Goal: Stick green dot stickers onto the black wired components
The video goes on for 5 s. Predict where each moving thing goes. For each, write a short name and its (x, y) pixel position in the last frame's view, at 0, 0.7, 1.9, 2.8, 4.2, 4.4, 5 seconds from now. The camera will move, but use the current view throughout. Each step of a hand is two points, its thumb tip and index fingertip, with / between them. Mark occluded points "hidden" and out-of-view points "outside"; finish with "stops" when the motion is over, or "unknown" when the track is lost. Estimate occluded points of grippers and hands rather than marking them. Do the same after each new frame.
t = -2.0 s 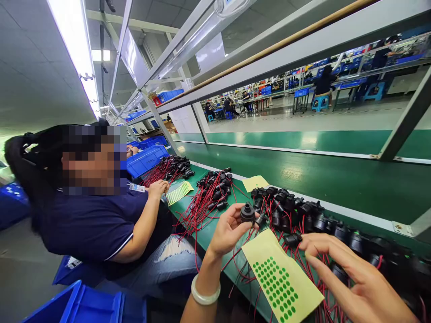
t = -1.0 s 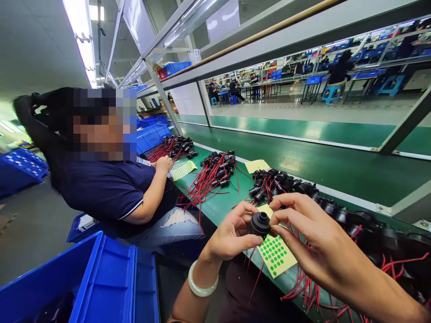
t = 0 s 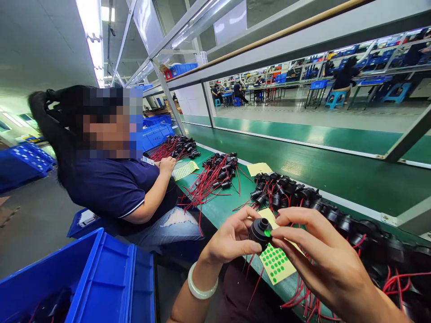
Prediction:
black component with red wires: (260, 232) (261, 236) (274, 240) (283, 245) (355, 288) (402, 285) hidden
yellow sheet of green dot stickers: (276, 253) (276, 253) (276, 253) (276, 253) (276, 253) (276, 253) (272, 242)
green dot sticker: (267, 233) (268, 235) (280, 239) (287, 244) (361, 281) (411, 267) hidden
left hand: (263, 251)/(260, 226) (262, 252)/(261, 229) (274, 256)/(272, 232) (284, 261)/(281, 241) (305, 268)/(312, 250) (274, 230)/(271, 227) (254, 237)/(247, 226)
right hand: (282, 239)/(271, 235) (285, 246)/(271, 241) (283, 241)/(285, 236) (294, 256)/(293, 247) (347, 313)/(362, 257) (377, 291)/(393, 253) (332, 253)/(339, 231)

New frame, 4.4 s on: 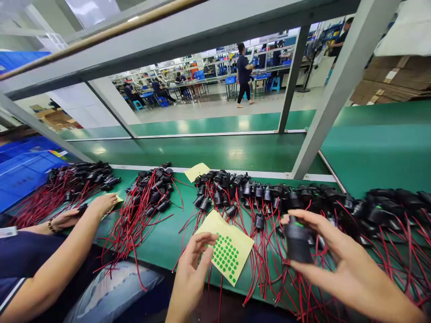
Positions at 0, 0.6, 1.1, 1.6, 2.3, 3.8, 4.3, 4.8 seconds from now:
black component with red wires: hidden hidden hidden hidden hidden (169, 227) (188, 250) (185, 255)
yellow sheet of green dot stickers: (225, 246) (224, 246) (220, 249) (216, 251) (214, 258) (220, 242) stops
left hand: (211, 246)/(212, 239) (206, 253)/(197, 245) (211, 252)/(204, 245) (208, 252)/(206, 236) (216, 253)/(212, 240) (173, 229)/(166, 217) (185, 256)/(187, 238) (181, 262)/(183, 241)
right hand: (288, 256)/(288, 218) (265, 228)/(265, 206) (224, 241)/(218, 227) (223, 234)/(219, 225) (225, 244)/(225, 247) (209, 231)/(210, 235) (196, 258)/(191, 260) (195, 263)/(187, 262)

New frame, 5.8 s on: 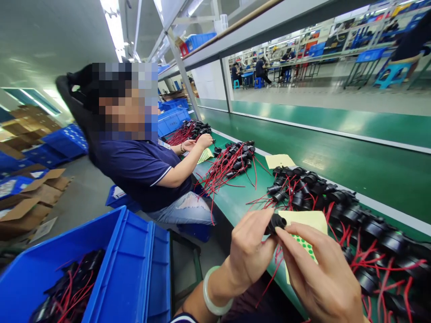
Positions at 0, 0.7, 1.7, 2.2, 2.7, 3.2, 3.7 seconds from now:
left hand: (272, 226)/(281, 213) (265, 229)/(272, 214) (271, 232)/(281, 220) (267, 230)/(279, 218) (268, 230)/(276, 218) (269, 232)/(278, 219) (269, 236)/(274, 215)
right hand: (288, 246)/(277, 232) (285, 246)/(273, 232) (289, 238)/(284, 237) (287, 236)/(285, 234) (289, 245)/(282, 238) (285, 242)/(278, 238) (288, 244)/(280, 236)

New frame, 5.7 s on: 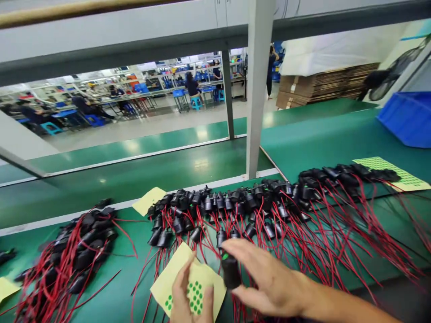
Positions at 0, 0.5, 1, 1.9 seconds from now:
black component with red wires: (230, 268) (305, 191) hidden hidden
yellow sheet of green dot stickers: (189, 287) (189, 287) (185, 295) (180, 296)
right hand: (242, 286)/(227, 249) (296, 189)/(293, 176) (269, 221)/(261, 202) (182, 296)/(179, 286)

